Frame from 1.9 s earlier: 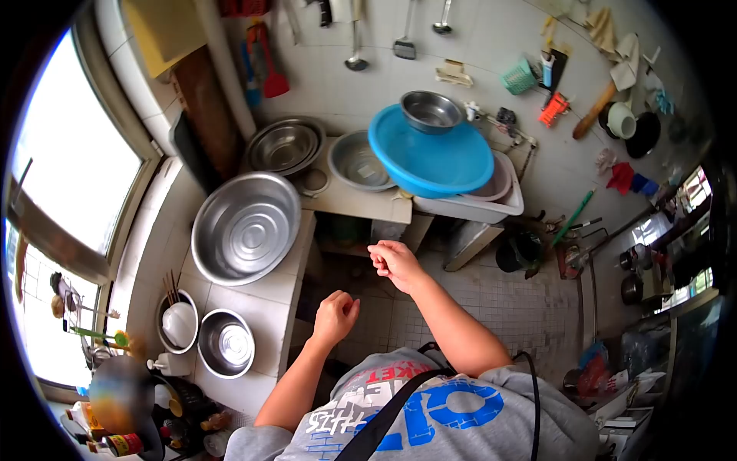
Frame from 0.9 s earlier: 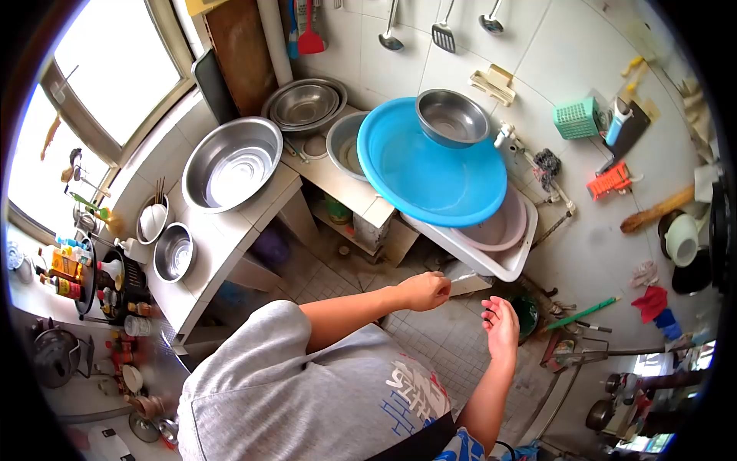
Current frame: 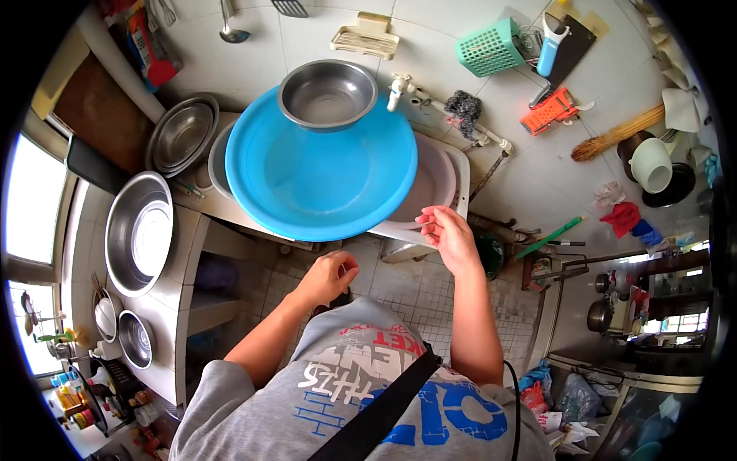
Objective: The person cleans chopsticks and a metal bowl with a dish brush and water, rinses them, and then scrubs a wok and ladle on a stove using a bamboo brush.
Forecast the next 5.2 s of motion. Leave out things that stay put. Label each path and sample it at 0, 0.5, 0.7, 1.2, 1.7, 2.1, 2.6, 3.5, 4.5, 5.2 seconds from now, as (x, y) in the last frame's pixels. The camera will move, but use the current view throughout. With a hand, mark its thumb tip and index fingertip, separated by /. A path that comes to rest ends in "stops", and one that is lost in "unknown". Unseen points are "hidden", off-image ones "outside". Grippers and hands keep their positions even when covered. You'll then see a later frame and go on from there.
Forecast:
bamboo pot brush: (625, 130) (625, 130) (625, 130) (625, 130) (633, 128) (634, 132) (634, 138) (619, 187) outside outside
left hand: (355, 272)/(352, 267) (420, 278)/(418, 272) (425, 283)/(423, 276) (433, 267)/(430, 261) (472, 264)/(468, 262) (490, 265)/(484, 263) (486, 273)/(481, 270) (521, 301)/(514, 301) outside outside
right hand: (438, 209)/(427, 212) (492, 233)/(483, 234) (525, 214)/(517, 213) (601, 152)/(601, 151) (616, 125)/(624, 119) (633, 127)/(639, 121) (645, 132)/(648, 121) (612, 206)/(625, 191) outside outside

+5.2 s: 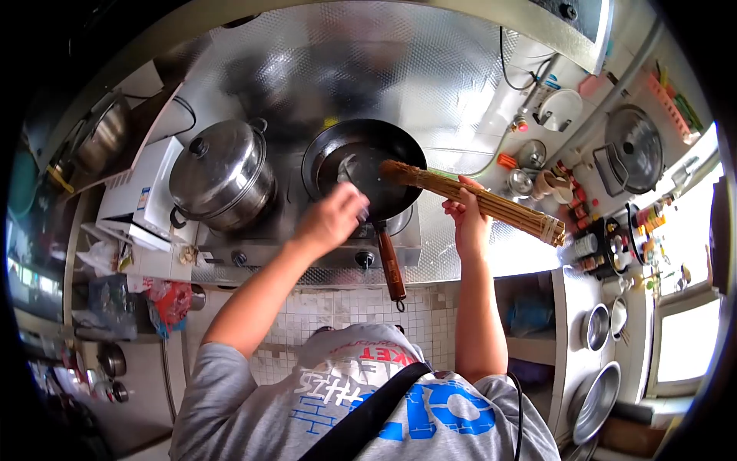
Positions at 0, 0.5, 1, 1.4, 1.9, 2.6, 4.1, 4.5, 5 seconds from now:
bamboo pot brush: (474, 201) (450, 175) (425, 152) (418, 139) (426, 142) (407, 221) (412, 168) (388, 230) (385, 241)
metal ladle with purple handle: (350, 187) (339, 196) (337, 183) (336, 183) (335, 184) (342, 180) (339, 186) (337, 183) (342, 181)
left hand: (357, 213)/(362, 205) (302, 218)/(303, 207) (314, 197)/(319, 182) (314, 195)/(320, 180) (312, 195)/(319, 180) (323, 196)/(325, 181) (322, 188)/(316, 187) stops
right hand: (463, 191)/(460, 177) (431, 170)/(429, 157) (393, 161)/(399, 164) (390, 148)/(396, 146) (396, 156)/(402, 155) (382, 217)/(386, 204) (375, 172)/(380, 165) (365, 218)/(367, 203) (362, 226)/(366, 214)

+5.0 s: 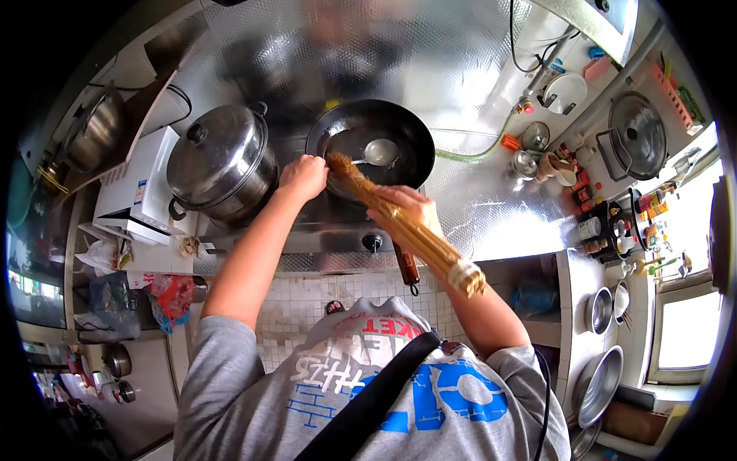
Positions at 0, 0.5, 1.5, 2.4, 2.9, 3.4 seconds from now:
bamboo pot brush: (403, 224) (441, 134) (428, 160) (377, 252) (440, 194) (392, 234)
right hand: (377, 209)/(381, 196) (410, 144)/(416, 136) (395, 164)/(403, 156) (363, 240)/(355, 218) (411, 183)/(417, 168) (372, 224)/(371, 206)

